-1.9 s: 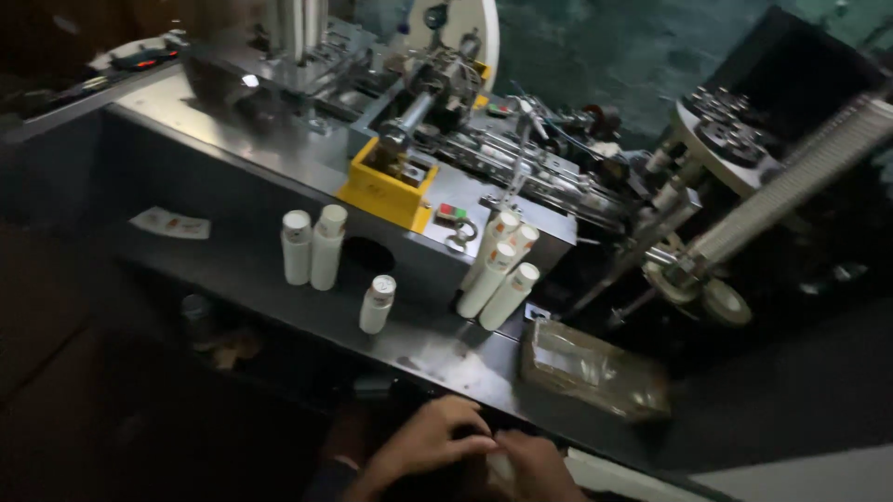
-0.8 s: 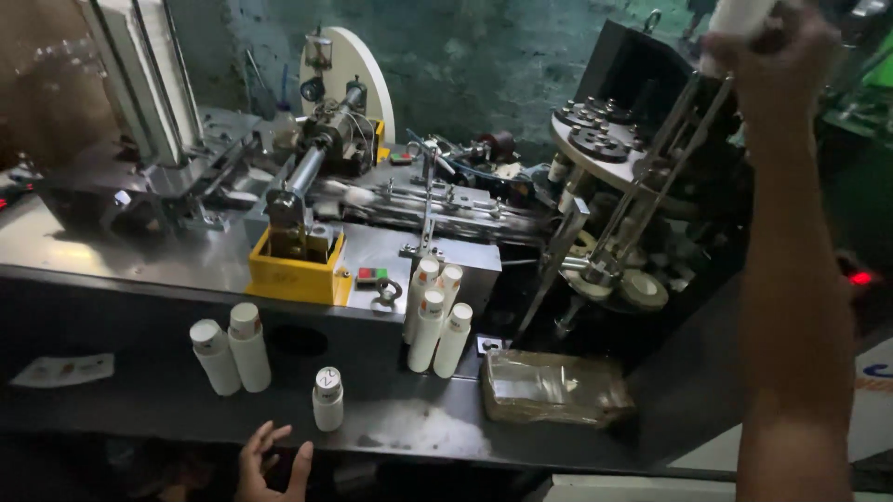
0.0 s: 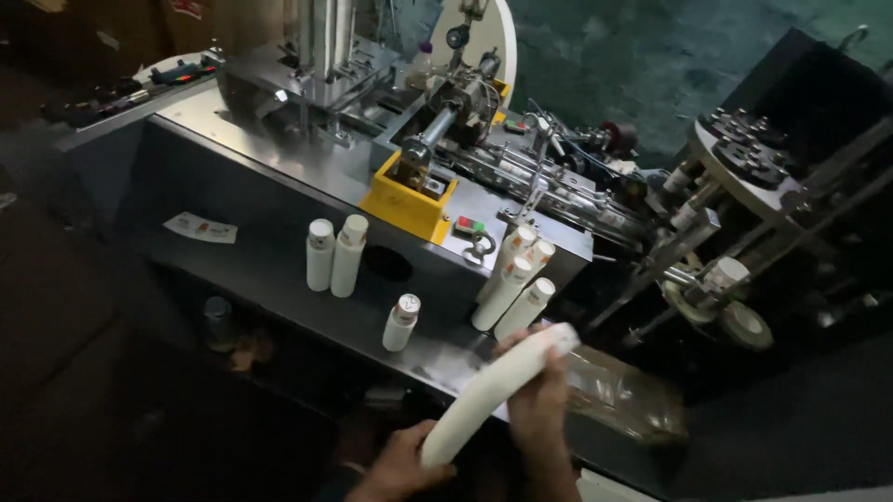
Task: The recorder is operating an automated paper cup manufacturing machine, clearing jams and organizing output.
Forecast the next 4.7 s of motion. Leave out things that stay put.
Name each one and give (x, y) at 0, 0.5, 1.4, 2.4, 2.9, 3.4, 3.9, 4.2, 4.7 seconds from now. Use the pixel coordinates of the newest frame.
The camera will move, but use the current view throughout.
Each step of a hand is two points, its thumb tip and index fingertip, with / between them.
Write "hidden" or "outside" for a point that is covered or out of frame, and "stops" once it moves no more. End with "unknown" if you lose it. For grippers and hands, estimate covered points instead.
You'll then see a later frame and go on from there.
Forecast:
long stack of white paper cups: (495, 389) (454, 333) (426, 332) stops
short stack of white paper cups: hidden (396, 384) (406, 375) (406, 379) (464, 340) (448, 344) stops
stack of white paper cups: (525, 310) (525, 310) (525, 310) (525, 310) (525, 310) (525, 310) (525, 310) (532, 311) (484, 386)
left hand: (452, 455)/(446, 421) (407, 398)/(403, 399) (419, 389)/(402, 390) (420, 403)/(408, 386) (433, 412)/(422, 375) (444, 404)/(432, 370) (463, 427)/(446, 381) (465, 435)/(451, 395) (462, 416)/(457, 384)
right hand: (547, 347)/(532, 333) (428, 363)/(433, 343) (434, 353)/(450, 322) (431, 378)/(439, 335) (450, 366)/(457, 340) (459, 359)/(471, 336) (547, 290)/(566, 278) (496, 345)/(500, 332) (464, 408)/(470, 377)

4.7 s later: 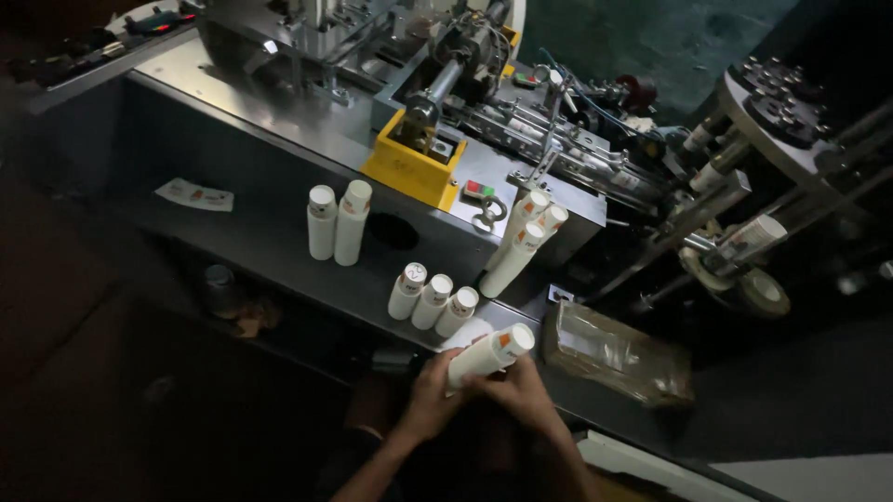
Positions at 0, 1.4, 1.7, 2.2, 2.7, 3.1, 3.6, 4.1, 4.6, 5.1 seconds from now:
stack of white paper cups: (488, 356) (474, 329) stops
short stack of white paper cups: hidden (455, 370) (465, 369) (500, 338) stops
tall stack of white paper cups: (511, 261) (511, 261) (511, 261) (511, 261) (512, 261) (540, 259) (535, 304) (540, 307) (592, 317) (539, 340)
left hand: (467, 385)/(462, 354) (466, 390)/(453, 358) (484, 389)/(468, 352) (468, 401)/(456, 369) (460, 410)/(453, 383) (446, 408)/(440, 383) (497, 397)/(492, 372) (508, 391)/(502, 370) (500, 402)/(493, 380) (523, 408)/(517, 386)
right hand: (469, 379)/(475, 347) (464, 353)/(477, 311) (476, 395)/(481, 359) (490, 356)/(502, 323) (502, 292)/(517, 271) (507, 288)/(519, 268) (509, 341)/(515, 317) (505, 343)/(509, 326) (547, 350)/(554, 329) (528, 361)/(542, 331)

